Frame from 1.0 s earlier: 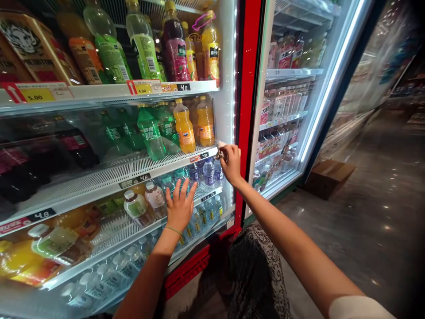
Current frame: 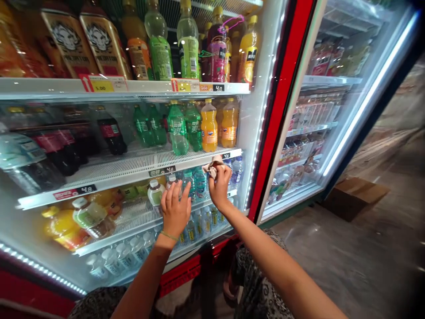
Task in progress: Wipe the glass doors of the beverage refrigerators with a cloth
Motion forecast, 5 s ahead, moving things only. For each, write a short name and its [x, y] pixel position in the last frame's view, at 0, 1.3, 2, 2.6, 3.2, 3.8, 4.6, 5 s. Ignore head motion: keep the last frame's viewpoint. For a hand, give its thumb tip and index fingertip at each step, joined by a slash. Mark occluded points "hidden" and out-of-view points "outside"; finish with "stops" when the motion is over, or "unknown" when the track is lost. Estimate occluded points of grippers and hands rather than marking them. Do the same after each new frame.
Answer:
small crumpled white cloth: [214, 166] [240, 152] [176, 174] [71, 204] [126, 186] [152, 193] [179, 218] [112, 162]
left hand: [187, 199]/[190, 184] [241, 163]/[243, 160] [176, 184]/[181, 180] [82, 211]/[88, 203] [121, 195]/[126, 188] [150, 204]/[153, 198] [180, 220]/[184, 218] [120, 178]/[123, 171]
right hand: [213, 176]/[212, 163] [247, 180]/[250, 168] [228, 189]/[235, 177] [193, 169]/[194, 151] [196, 168]/[194, 152] stops

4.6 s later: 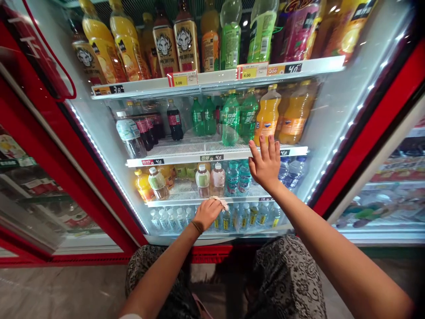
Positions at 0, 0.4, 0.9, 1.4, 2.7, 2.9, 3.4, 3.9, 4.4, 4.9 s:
small crumpled white cloth: [221, 203] [179, 142] [192, 164] [201, 207] [162, 200] [143, 188] [153, 201] [213, 189] [218, 179] [252, 159]
left hand: [222, 204]/[226, 204] [182, 156]/[185, 151] [190, 172]/[193, 169] [199, 208]/[203, 208] [161, 203]/[165, 204] [143, 192]/[148, 191] [155, 204]/[158, 205] [211, 187]/[213, 183] [211, 185]/[215, 179] [188, 191]/[189, 180]
right hand: [249, 158]/[250, 141] [248, 158]/[249, 140] [248, 158]/[249, 141] [248, 158]/[249, 142] [248, 161]/[251, 142] [238, 166]/[241, 150] [187, 203]/[175, 197] [222, 199]/[224, 189] [224, 185]/[222, 172] [247, 169]/[243, 163]

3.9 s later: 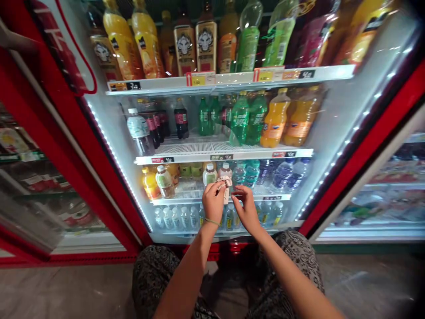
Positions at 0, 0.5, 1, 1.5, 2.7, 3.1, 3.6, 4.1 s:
small crumpled white cloth: [225, 188] [231, 179] [265, 160] [225, 174] [223, 201] [240, 184] [280, 146] [240, 202]
left hand: [223, 186]/[225, 182] [224, 184]/[227, 178] [202, 189]/[203, 179] [209, 193]/[206, 176] [208, 195]/[205, 177] [211, 196]/[205, 177] [216, 195]/[204, 177] [216, 194]/[204, 177]
right hand: [234, 197]/[237, 188] [237, 185]/[237, 172] [259, 169]/[255, 163] [231, 179]/[226, 174] [227, 203]/[220, 201] [244, 190]/[237, 185] [276, 158]/[270, 154] [241, 206]/[237, 201]

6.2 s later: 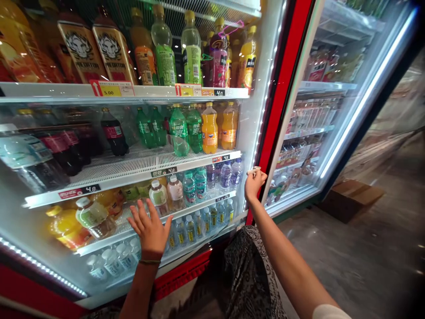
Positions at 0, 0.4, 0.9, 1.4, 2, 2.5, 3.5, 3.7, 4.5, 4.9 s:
small crumpled white cloth: [253, 171] [210, 184] [219, 165] [253, 155] [258, 155] [212, 153] [184, 218] [170, 189] [141, 189] [137, 214]
left hand: [170, 213]/[153, 200] [194, 203]/[192, 183] [194, 201]/[192, 181] [194, 200]/[192, 181] [194, 200]/[189, 181] [190, 202]/[185, 182] [163, 217]/[158, 200] [160, 220]/[150, 203] [134, 229]/[115, 215] [120, 230]/[109, 215]
right hand: [248, 175]/[246, 175] [212, 189]/[210, 188] [218, 174]/[216, 174] [247, 157]/[246, 158] [253, 155]/[252, 155] [207, 163]/[205, 161] [182, 221]/[181, 222] [170, 197]/[169, 193] [139, 202]/[135, 199] [142, 219]/[136, 218]

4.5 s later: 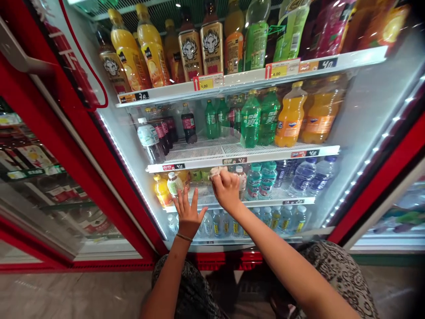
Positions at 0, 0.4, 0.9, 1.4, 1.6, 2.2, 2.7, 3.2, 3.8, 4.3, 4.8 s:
small crumpled white cloth: [216, 173] [210, 193] [203, 211] [189, 204] [186, 208] [166, 208] [166, 205] [162, 217] [181, 177] [293, 166] [240, 187]
left hand: [206, 205]/[196, 189] [197, 202]/[192, 188] [184, 201]/[181, 190] [175, 206]/[172, 195] [169, 207]/[166, 196] [157, 211]/[157, 200] [155, 212]/[155, 201] [146, 214]/[149, 202] [163, 210]/[161, 200] [201, 200]/[203, 191] [215, 196]/[218, 185]
right hand: [214, 183]/[211, 180] [214, 199]/[209, 196] [208, 213]/[200, 214] [195, 208]/[188, 207] [191, 210]/[184, 211] [172, 210]/[166, 211] [170, 208]/[165, 208] [170, 223]/[160, 222] [188, 184]/[179, 179] [284, 176]/[284, 167] [249, 197]/[239, 191]

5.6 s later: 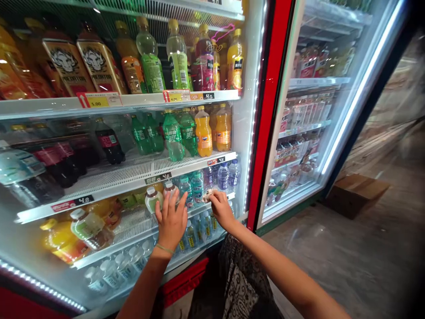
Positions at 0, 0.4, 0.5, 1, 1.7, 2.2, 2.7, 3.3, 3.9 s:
small crumpled white cloth: [208, 196] [250, 159] [232, 162] [247, 157] [245, 154] [254, 157] [254, 163] [251, 183] [230, 192]
left hand: [184, 208]/[187, 194] [204, 191]/[204, 176] [205, 190]/[204, 175] [205, 192]/[203, 176] [205, 193]/[202, 177] [204, 193]/[202, 177] [204, 194]/[202, 177] stops
right hand: [216, 200]/[207, 196] [249, 166]/[246, 158] [235, 172]/[231, 163] [246, 166]/[243, 158] [243, 164]/[240, 157] [252, 163]/[250, 156] [251, 171]/[249, 162] [250, 188]/[248, 181] [231, 196]/[228, 191]

